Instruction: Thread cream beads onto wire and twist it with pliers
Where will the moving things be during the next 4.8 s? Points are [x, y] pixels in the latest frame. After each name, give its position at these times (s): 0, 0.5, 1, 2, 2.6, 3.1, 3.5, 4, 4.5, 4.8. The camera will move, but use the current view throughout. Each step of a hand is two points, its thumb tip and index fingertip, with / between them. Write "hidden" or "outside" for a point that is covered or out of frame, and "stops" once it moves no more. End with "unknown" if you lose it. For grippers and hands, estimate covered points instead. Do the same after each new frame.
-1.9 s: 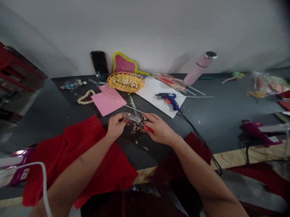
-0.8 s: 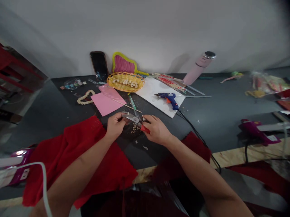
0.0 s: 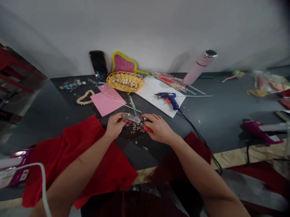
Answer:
red-handled pliers: [140, 122] [140, 123] [139, 122] [140, 122] [139, 123] [140, 122] [140, 122] [137, 124] [148, 112] [147, 113]
small cream bead piece: [124, 118] [123, 117] [123, 117] [124, 117] [123, 117] [124, 117] [123, 117] [121, 117] [127, 116] [135, 120]
left hand: [130, 118]/[130, 119] [129, 118]/[130, 119] [129, 117]/[130, 117] [129, 118]/[131, 119] [128, 117]/[129, 119] [129, 118]/[130, 119] [129, 117]/[130, 119] [127, 114]/[127, 115] [129, 116]/[130, 117] [136, 122]/[136, 124]
right hand: [148, 129]/[144, 127] [147, 130]/[144, 129] [146, 128]/[143, 128] [147, 129]/[143, 127] [146, 130]/[142, 129] [148, 129]/[143, 127] [147, 129]/[144, 128] [145, 129]/[143, 128] [149, 120]/[149, 118] [146, 122]/[148, 119]

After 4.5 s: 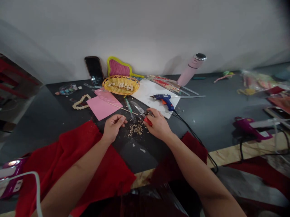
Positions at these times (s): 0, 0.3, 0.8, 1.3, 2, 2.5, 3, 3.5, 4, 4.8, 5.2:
small cream bead piece: [124, 119] [131, 123] [129, 122] [131, 122] hidden hidden hidden hidden hidden hidden hidden
left hand: [125, 119]/[126, 120] [132, 125]/[133, 127] [129, 123]/[130, 124] [131, 126]/[132, 124] [128, 123]/[131, 119] [132, 100]/[135, 100] [136, 101]/[137, 102] [135, 132]/[138, 131] [132, 132]/[131, 123] [130, 129]/[131, 122] [131, 129]/[137, 128]
right hand: [145, 122]/[145, 120] [143, 124]/[145, 121] [150, 118]/[145, 108] [148, 121]/[137, 115] [145, 119]/[144, 121] [148, 118]/[144, 116] [150, 118]/[147, 114] [170, 110]/[157, 124] [140, 132]/[128, 125] [145, 122]/[141, 115] [147, 119]/[143, 118]

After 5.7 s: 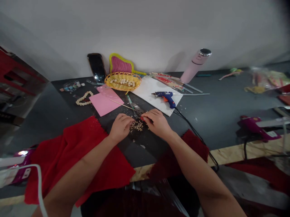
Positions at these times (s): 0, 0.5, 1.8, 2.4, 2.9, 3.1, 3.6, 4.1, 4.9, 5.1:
red-handled pliers: [140, 113] [140, 113] [140, 113] [140, 113] [141, 115] [142, 112] [145, 110] stops
small cream bead piece: hidden hidden [136, 124] [126, 116] [126, 115] [125, 114] [126, 114] [125, 112] [133, 119] [134, 121]
left hand: [131, 122]/[136, 121] [134, 124]/[136, 123] [136, 127]/[136, 125] [126, 117]/[125, 116] [125, 117]/[125, 114] [125, 117]/[125, 114] [125, 117]/[126, 114] [125, 114]/[126, 111] [132, 120]/[132, 119] [134, 122]/[134, 121]
right hand: [144, 118]/[141, 118] [145, 117]/[141, 116] [139, 125]/[136, 125] [147, 120]/[143, 118] [146, 123]/[141, 116] [150, 118]/[144, 113] [152, 114]/[146, 111] [134, 117]/[132, 117] [138, 120]/[136, 121] [138, 121]/[136, 120]

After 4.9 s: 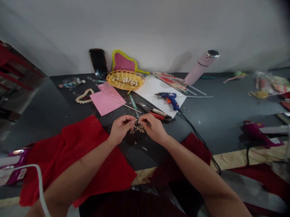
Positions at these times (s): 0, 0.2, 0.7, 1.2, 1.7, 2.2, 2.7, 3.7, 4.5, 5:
left hand: [135, 121]/[135, 120] [137, 123]/[137, 122] [137, 125]/[136, 124] [137, 126]/[135, 125] [136, 124]/[134, 124] [136, 124]/[134, 123] [137, 126]/[135, 125] [138, 128]/[136, 127] stops
right hand: [142, 121]/[139, 123] [141, 122]/[139, 122] [140, 124]/[137, 123] [140, 125]/[137, 125] [141, 126]/[135, 119] [144, 123]/[135, 114] [140, 126]/[136, 125] stops

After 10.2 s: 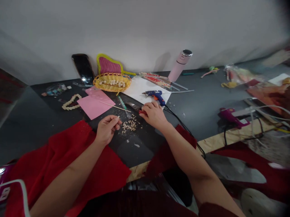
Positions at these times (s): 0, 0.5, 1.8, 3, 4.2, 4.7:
red-handled pliers: [139, 110] [142, 106] [130, 118] [129, 122] stops
small cream bead piece: [119, 117] [118, 116] [113, 113] [112, 116] [112, 118] [114, 116]
left hand: [119, 118]/[118, 120] [117, 118]/[118, 119] [114, 114]/[114, 117] [116, 117]/[114, 120] stops
right hand: [141, 114]/[142, 111] [144, 108]/[145, 107] [137, 122]/[133, 120] [135, 127]/[129, 117] stops

